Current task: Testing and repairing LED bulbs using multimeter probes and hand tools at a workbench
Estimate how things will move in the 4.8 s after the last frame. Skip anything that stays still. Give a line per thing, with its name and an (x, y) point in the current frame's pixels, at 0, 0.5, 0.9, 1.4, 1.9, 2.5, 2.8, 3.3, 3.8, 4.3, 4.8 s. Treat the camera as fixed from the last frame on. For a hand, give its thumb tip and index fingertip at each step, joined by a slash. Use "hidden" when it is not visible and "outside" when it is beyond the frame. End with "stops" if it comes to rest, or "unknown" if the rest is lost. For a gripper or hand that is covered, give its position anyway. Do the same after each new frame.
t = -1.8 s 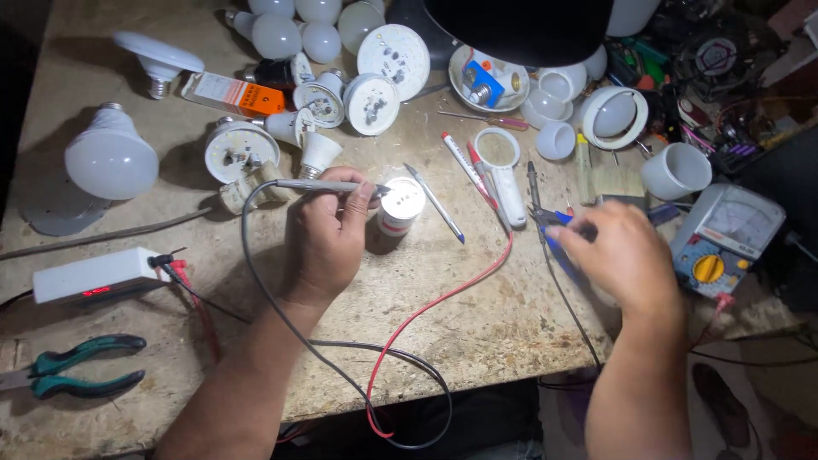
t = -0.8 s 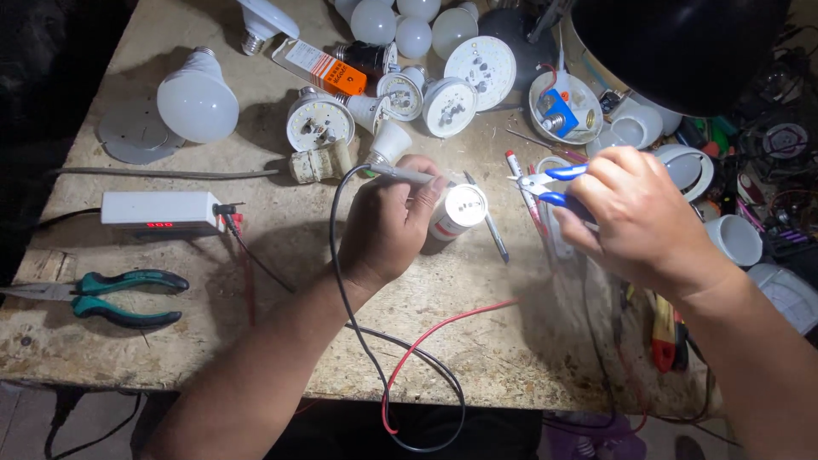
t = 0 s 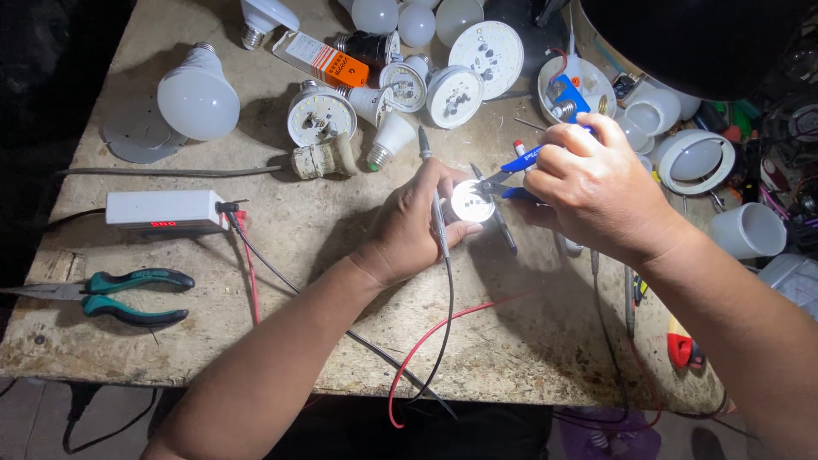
blue-handled flush cutters: (511, 179) (512, 190) (516, 199) (507, 226) (510, 231) (510, 234) (510, 234) (533, 222) (534, 221) (532, 222) (527, 221)
small LED bulb without its dome: (470, 203) (473, 210) (473, 213) (477, 220) (481, 223) (483, 224) (484, 221) (491, 227) (491, 224) stops
gray test probe with black lead: (435, 198) (437, 202) (438, 201) (441, 201) (448, 205) (454, 209) (453, 208) (460, 217) (458, 215) stops
left hand: (476, 233)/(455, 187) (473, 241)/(447, 201) (470, 240)/(447, 204) (486, 245)/(460, 209) (486, 251)/(461, 214) (483, 250)/(467, 220) (487, 248)/(465, 222) (496, 254)/(475, 227) (496, 250)/(468, 223) (496, 249)/(485, 213) (495, 246)/(466, 218)
right hand: (507, 192)/(542, 185) (507, 199)/(551, 203) (514, 212)/(556, 217) (497, 247)/(536, 264) (497, 253)/(533, 265) (496, 253)/(532, 268) (501, 253)/(532, 267) (530, 238)/(557, 246) (538, 237)/(564, 243) (524, 243)/(564, 244) (528, 236)/(553, 242)

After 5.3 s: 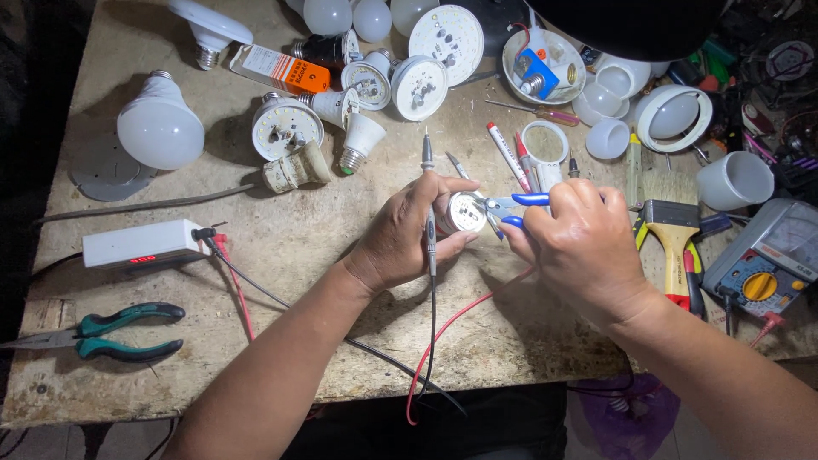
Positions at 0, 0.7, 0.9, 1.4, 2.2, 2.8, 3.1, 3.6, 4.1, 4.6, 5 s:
blue-handled flush cutters: (510, 208) (503, 213) (501, 214) (507, 224) (598, 223) (485, 182) (445, 148) (452, 151) (454, 155) (461, 164) (471, 162)
small LED bulb without its dome: (465, 212) (463, 214) (462, 216) (467, 220) (479, 221) (427, 168) (399, 146) (406, 149) (408, 153) (419, 159) (420, 160)
gray test probe with black lead: (429, 207) (432, 208) (432, 209) (437, 212) (419, 219) (378, 183) (350, 170) (357, 177) (358, 175) (372, 183) (367, 177)
left hand: (472, 234)/(443, 212) (473, 235)/(444, 215) (472, 237)/(443, 214) (478, 242)/(447, 219) (492, 257)/(435, 232) (448, 189)/(395, 191) (414, 169)/(370, 178) (424, 169)/(385, 184) (420, 171)/(386, 186) (431, 179)/(395, 196) (428, 181)/(390, 192)
right hand: (511, 225)/(539, 230) (505, 228)/(537, 235) (503, 229)/(535, 236) (504, 238)/(539, 247) (574, 263)/(575, 261) (478, 222)/(504, 226) (427, 186)/(457, 197) (428, 190)/(454, 201) (430, 191)/(452, 200) (438, 196)/(464, 211) (438, 196)/(467, 207)

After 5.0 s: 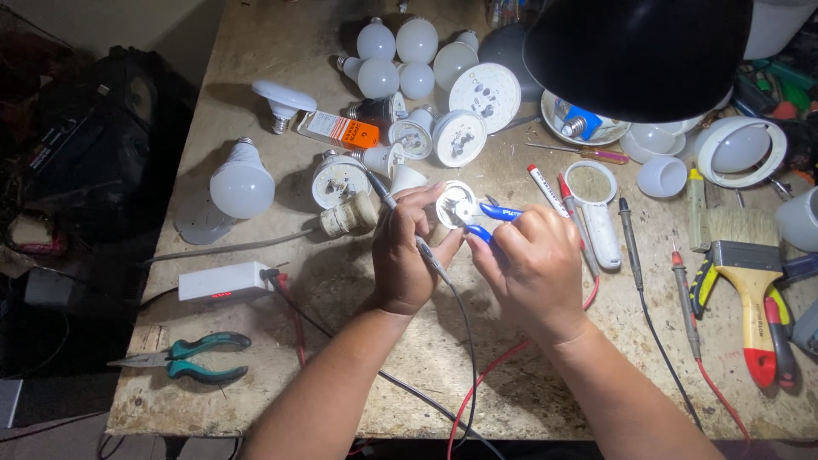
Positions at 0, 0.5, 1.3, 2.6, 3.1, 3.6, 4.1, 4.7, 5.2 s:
blue-handled flush cutters: (481, 218) (508, 215) (526, 220) (615, 274) stops
small LED bulb without its dome: (454, 206) (464, 218) (474, 226) (464, 236) (464, 236) (472, 229) stops
gray test probe with black lead: (405, 222) (425, 222) (441, 226) (394, 242) (399, 239) (410, 232) (406, 221) (408, 219) (418, 221)
red-tipped test probe with red lead: (578, 224) (578, 224) (578, 224) (562, 202) (562, 175) (494, 226) (556, 216) (552, 220) (543, 222)
left hand: (463, 224)/(426, 236) (478, 241)/(439, 231) (477, 251)/(450, 238) (404, 205)/(398, 180) (425, 204)/(424, 168) (439, 210)/(446, 185) (441, 207)/(442, 188) (442, 210)/(444, 207) (450, 211)/(449, 207)
right hand: (472, 239)/(502, 249) (493, 236)/(524, 244) (516, 239)/(541, 247) (564, 228)/(574, 221) (571, 188)/(580, 130) (469, 258)/(489, 214) (559, 190)/(550, 159) (522, 196)/(522, 189) (515, 204)/(514, 197)

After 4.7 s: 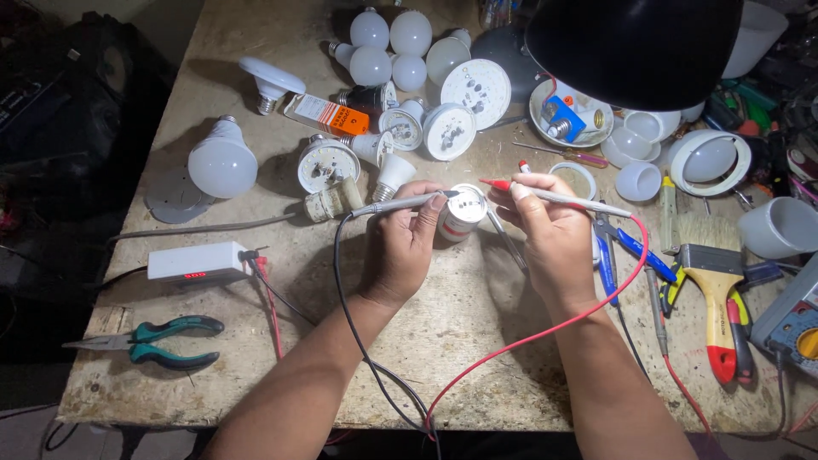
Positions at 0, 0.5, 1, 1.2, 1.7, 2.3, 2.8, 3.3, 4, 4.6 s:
red-tipped test probe with red lead: (556, 197) (548, 201) (546, 201) (547, 200) (550, 197) (541, 199) stops
right hand: (515, 186)/(515, 180) (508, 194)/(506, 188) (506, 194)/(503, 189) (506, 195)/(504, 187) (510, 188)/(504, 183) (506, 189)/(501, 186) (498, 192)/(494, 189) (497, 193)/(494, 190) (503, 187)/(496, 187) (505, 188)/(499, 187)

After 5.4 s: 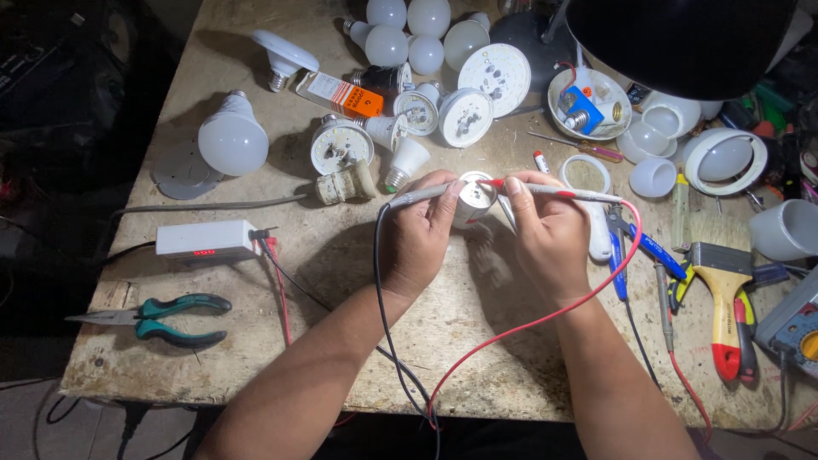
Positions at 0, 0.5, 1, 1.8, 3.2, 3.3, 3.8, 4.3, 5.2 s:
red-tipped test probe with red lead: (552, 190) (554, 191) (568, 183) (570, 185) (564, 186) stops
right hand: (514, 182)/(510, 179) (510, 182)/(505, 180) (520, 176)/(516, 176) (518, 177)/(514, 179) (528, 172)/(517, 176) (526, 172)/(516, 176) (523, 174)/(513, 178) (530, 173)/(519, 175) (530, 171)/(519, 176)

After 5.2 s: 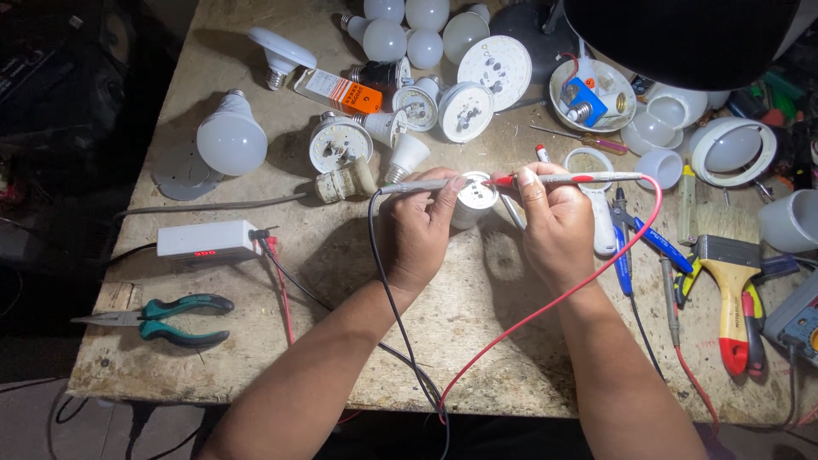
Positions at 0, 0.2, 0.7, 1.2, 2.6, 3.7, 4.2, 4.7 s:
red-tipped test probe with red lead: (566, 179) (568, 177) (571, 179) (568, 181) (565, 179) (561, 221) stops
right hand: (531, 168)/(520, 172) (525, 167)/(513, 173) (534, 169)/(522, 174) (526, 173)/(516, 176) (524, 173)/(514, 178) (631, 181)/(637, 165) (676, 201)/(687, 217) (611, 273)/(630, 268)

